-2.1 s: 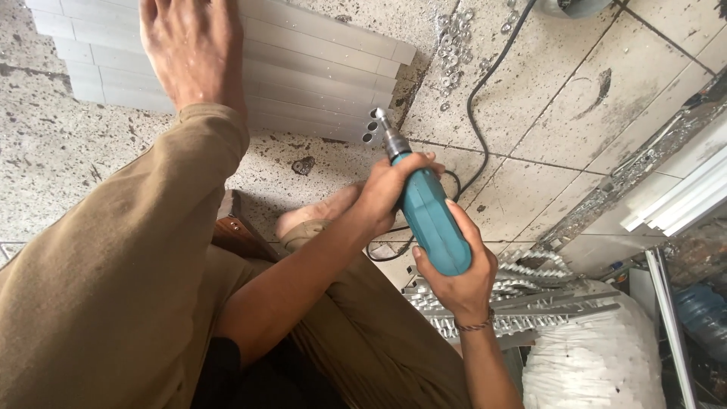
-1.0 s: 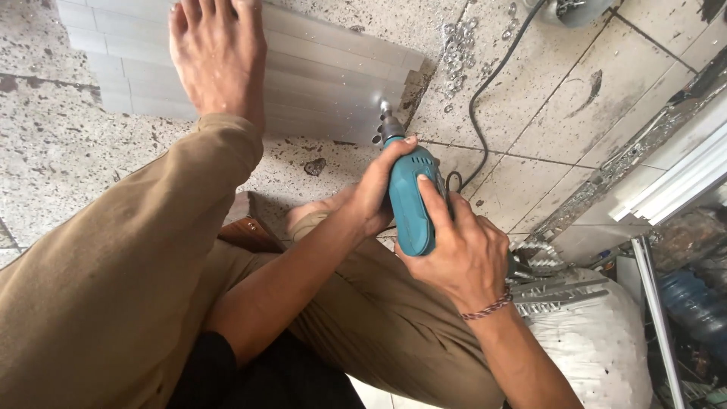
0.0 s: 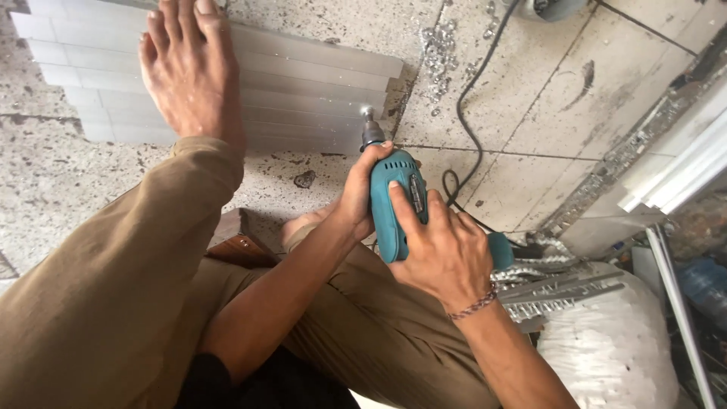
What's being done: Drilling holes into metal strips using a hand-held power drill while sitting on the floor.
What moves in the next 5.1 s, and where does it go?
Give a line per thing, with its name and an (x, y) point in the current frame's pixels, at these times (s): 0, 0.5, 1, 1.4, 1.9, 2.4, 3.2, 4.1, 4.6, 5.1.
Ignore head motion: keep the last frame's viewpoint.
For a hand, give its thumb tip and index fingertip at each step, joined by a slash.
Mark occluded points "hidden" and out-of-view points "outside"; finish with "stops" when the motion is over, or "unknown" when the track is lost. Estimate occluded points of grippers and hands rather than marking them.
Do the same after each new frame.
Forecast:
teal power drill: (395, 199) (396, 192) (414, 200) (419, 198) (415, 192) (419, 192) (403, 201) (410, 200) (425, 198) (397, 215)
left hand: (396, 131)/(405, 154) (395, 132)/(395, 140) (418, 143)/(412, 152) (426, 143)/(414, 154) (411, 130)/(410, 148) (416, 131)/(413, 150) (408, 141)/(403, 150) (408, 134)/(406, 151) (409, 123)/(413, 136) (405, 144)/(396, 157)
right hand: (390, 230)/(399, 185) (385, 233)/(408, 179) (398, 239)/(431, 187) (403, 239)/(437, 190) (404, 229)/(437, 177) (407, 227)/(439, 179) (390, 241)/(419, 192) (399, 239)/(426, 190) (420, 240)/(456, 189) (385, 258)/(416, 209)

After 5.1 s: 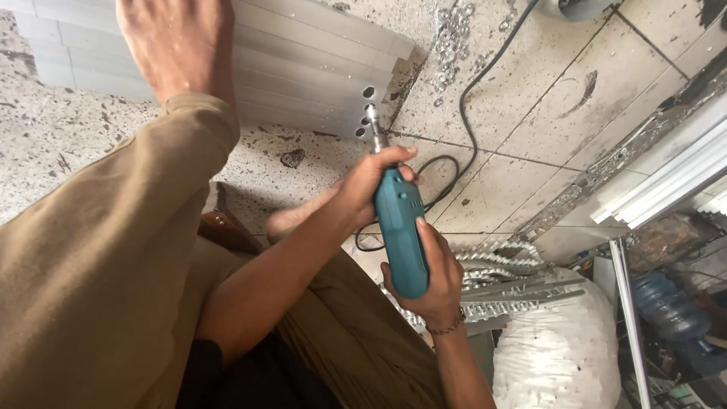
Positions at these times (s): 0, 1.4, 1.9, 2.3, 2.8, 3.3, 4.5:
teal power drill: (400, 222) (400, 210) (397, 239) (388, 239) (367, 229) (372, 220) (392, 235)
left hand: (417, 149)/(405, 161) (412, 141)/(406, 147) (435, 205)/(425, 211) (439, 222)/(427, 224) (408, 215)/(398, 220) (417, 221)/(405, 218) (441, 236)/(421, 231)
right hand: (381, 263)/(421, 218) (379, 258)/(424, 203) (362, 283)/(424, 215) (352, 272)/(387, 221) (521, 165)/(518, 159) outside (468, 209)/(464, 194)

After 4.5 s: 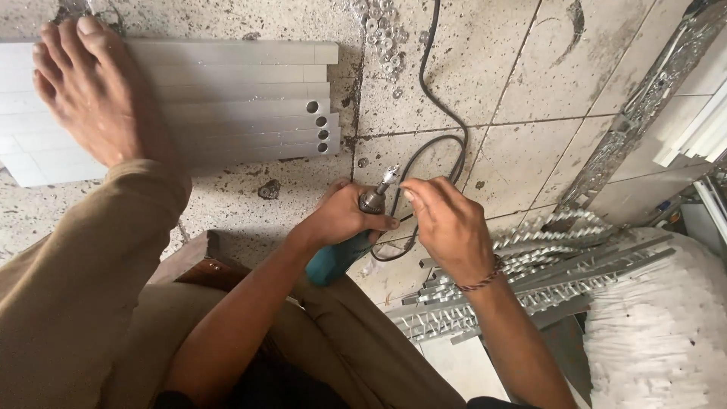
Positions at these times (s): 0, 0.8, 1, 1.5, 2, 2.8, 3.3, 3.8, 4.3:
teal power drill: (346, 242) (349, 243) (349, 244) (348, 250) (348, 254) (349, 251) (349, 223) (349, 233) (352, 236)
small metal nail: (399, 185) hidden hidden hidden hidden hidden (434, 167) (421, 193) (414, 181)
left hand: (398, 229)/(377, 230) (397, 221)/(382, 222) (395, 222)/(383, 223) (393, 223)/(383, 223) (394, 231)/(383, 230) (393, 236)/(387, 232) (392, 223)/(374, 200) (390, 220)/(375, 199) (388, 207)/(382, 197)
right hand: (414, 194)/(406, 180) (417, 182)/(414, 177) (412, 187)/(411, 178) (405, 195)/(402, 190) (439, 179)/(434, 156) (409, 195)/(410, 186) (426, 179)/(420, 171) (434, 194)/(426, 182) (426, 186)/(417, 179)

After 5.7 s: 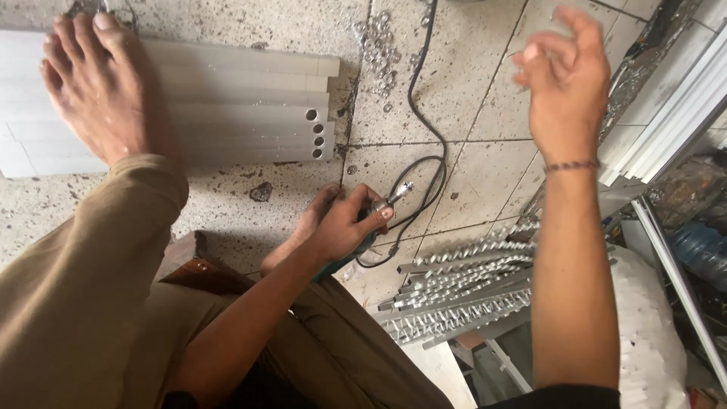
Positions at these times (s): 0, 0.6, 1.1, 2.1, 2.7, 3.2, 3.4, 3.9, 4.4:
teal power drill: (358, 233) (364, 232) (359, 235) (356, 219) (340, 187) (338, 164) (331, 172) (330, 164) (334, 156)
left hand: (387, 213)/(383, 210) (398, 212)/(388, 209) (397, 209)/(387, 208) (345, 158)/(348, 166) (328, 124)/(339, 142) (303, 112)/(338, 132) (297, 121)/(336, 132) (293, 116)/(326, 127) (289, 112)/(329, 117)
right hand: (526, 57)/(550, 23) (420, 186)/(419, 175) (415, 182)/(416, 178) (355, 247)/(362, 202) (337, 229)/(348, 175) (332, 207)/(334, 140) (330, 208)/(327, 141) (324, 202)/(333, 126) (327, 191)/(333, 119)

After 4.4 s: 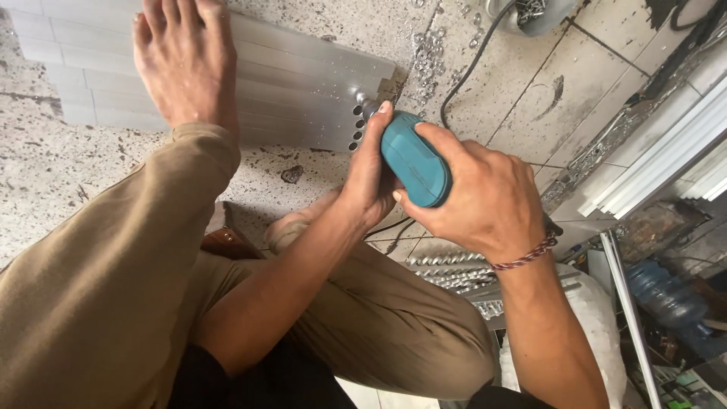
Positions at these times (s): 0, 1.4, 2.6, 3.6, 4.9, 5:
teal power drill: (412, 157) (392, 182) (397, 178) (416, 187) (413, 177) (410, 175)
left hand: (383, 109)/(405, 119) (386, 117)/(390, 140) (383, 114)/(388, 141) (415, 137)/(394, 137) (411, 125)/(392, 129) (406, 121)/(390, 127)
right hand: (403, 189)/(424, 123) (384, 214)/(393, 166) (389, 217)/(397, 161) (408, 223)/(431, 170) (400, 215)/(431, 162) (398, 212)/(428, 160)

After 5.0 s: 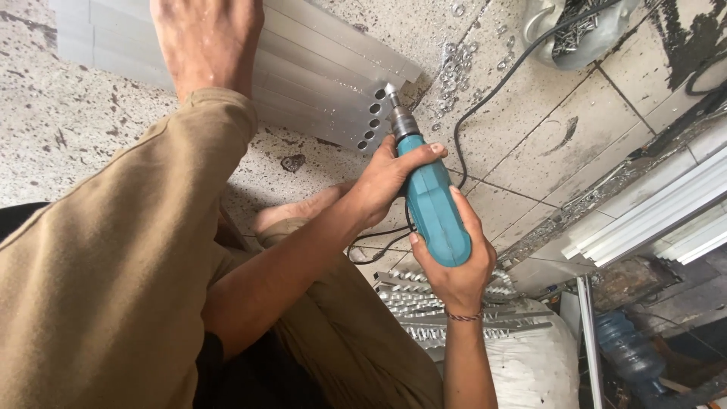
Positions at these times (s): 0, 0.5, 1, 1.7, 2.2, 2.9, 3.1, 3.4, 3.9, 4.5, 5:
teal power drill: (432, 199) (419, 185) (440, 180) (437, 178) (431, 175) (416, 166) (403, 165) (408, 164) (400, 163) (408, 173) (407, 170)
left hand: (444, 145)/(420, 143) (436, 124)/(422, 136) (456, 132)/(419, 130) (438, 114)/(429, 126) (429, 125)/(419, 122) (408, 111)/(422, 118) (394, 112)/(428, 121) (391, 115)/(431, 122) (383, 117)/(433, 122) (394, 126)/(432, 124) (390, 125)/(435, 124)
right hand: (410, 234)/(454, 188) (401, 223)/(442, 170) (430, 202)/(458, 169) (414, 204)/(457, 161) (413, 211)/(459, 164) (391, 198)/(435, 147) (385, 203)/(421, 149) (392, 203)/(428, 146) (384, 203)/(417, 137) (392, 215)/(428, 152) (391, 210)/(423, 148)

